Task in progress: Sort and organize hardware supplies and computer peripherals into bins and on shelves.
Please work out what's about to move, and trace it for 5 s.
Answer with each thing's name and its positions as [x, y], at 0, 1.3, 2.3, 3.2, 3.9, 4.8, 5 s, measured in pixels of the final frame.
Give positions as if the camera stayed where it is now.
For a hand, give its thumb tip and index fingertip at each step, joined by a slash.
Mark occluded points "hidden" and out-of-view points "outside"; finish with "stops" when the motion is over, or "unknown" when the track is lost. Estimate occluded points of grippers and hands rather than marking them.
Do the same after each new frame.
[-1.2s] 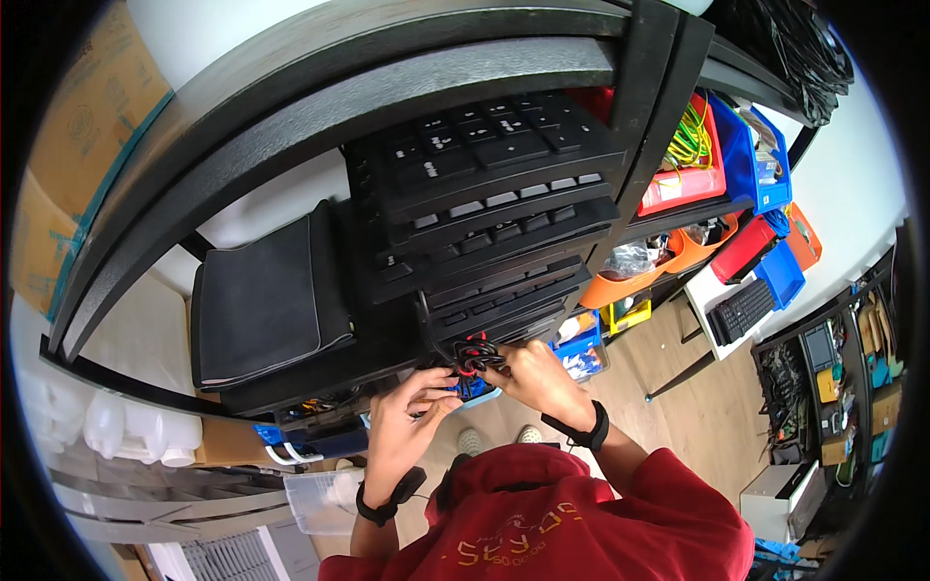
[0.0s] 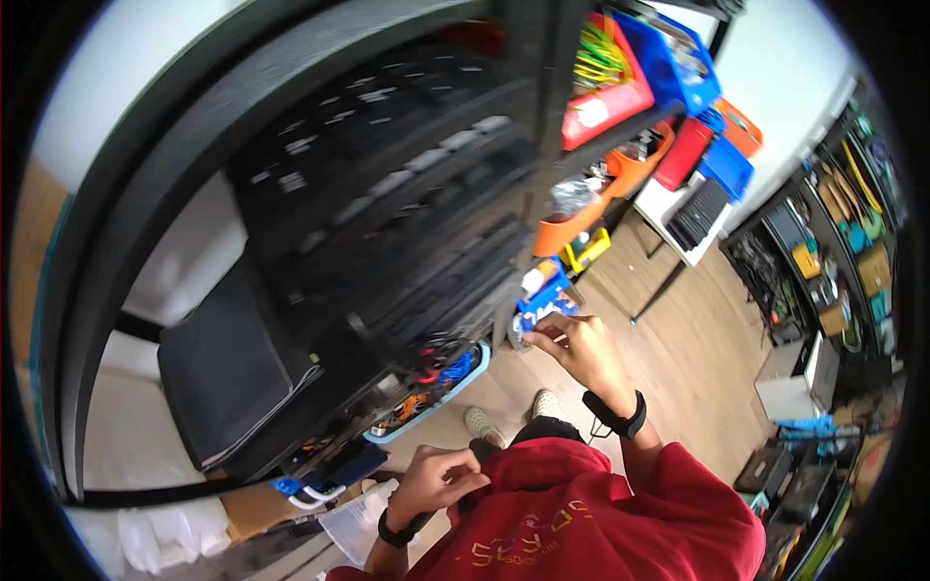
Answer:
stack of black keyboards: [697, 214] [697, 214] [699, 214] [720, 210] [751, 200] [731, 289] [719, 357]
left hand: [487, 475]/[472, 474] [672, 266]/[656, 258] [686, 221]/[674, 221] [710, 226]/[695, 222] [749, 232]/[728, 216] [751, 327]/[729, 345] [743, 375]/[718, 394]
right hand: [531, 338]/[541, 335] [736, 315]/[736, 317] [692, 215]/[686, 245] [717, 223]/[707, 232] [741, 236]/[735, 230] [752, 321]/[726, 303] [738, 368]/[711, 353]

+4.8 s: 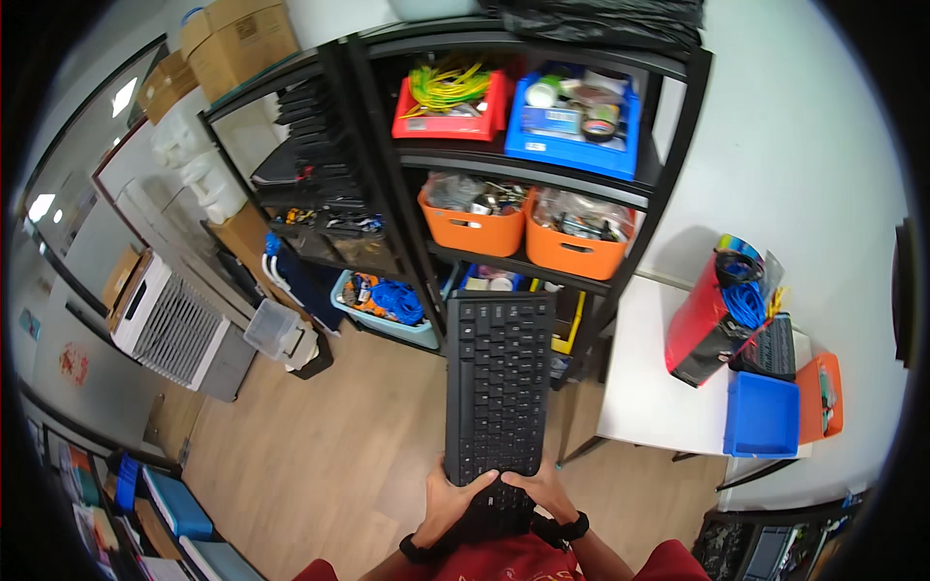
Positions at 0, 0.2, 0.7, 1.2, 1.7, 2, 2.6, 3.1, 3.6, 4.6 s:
stack of black keyboards: [498, 395] [401, 403] [291, 381] [267, 274] [264, 199] [278, 171] [289, 152] [298, 140] [305, 143] [309, 146]
left hand: [490, 471]/[462, 454] [419, 471]/[401, 459] [331, 477]/[322, 443] [290, 386]/[280, 375] [253, 288]/[255, 278] [262, 243]/[265, 233] [278, 206]/[288, 203] [296, 184]/[306, 186] [306, 176]/[316, 181] [302, 176]/[318, 192]
right hand: [501, 472]/[515, 434] [431, 468]/[445, 435] [333, 423]/[345, 407] [282, 313]/[287, 310] [269, 244]/[287, 240] [294, 213]/[298, 226] [291, 207]/[311, 210] [305, 194]/[317, 194] [319, 193]/[326, 195] [326, 189]/[326, 198]

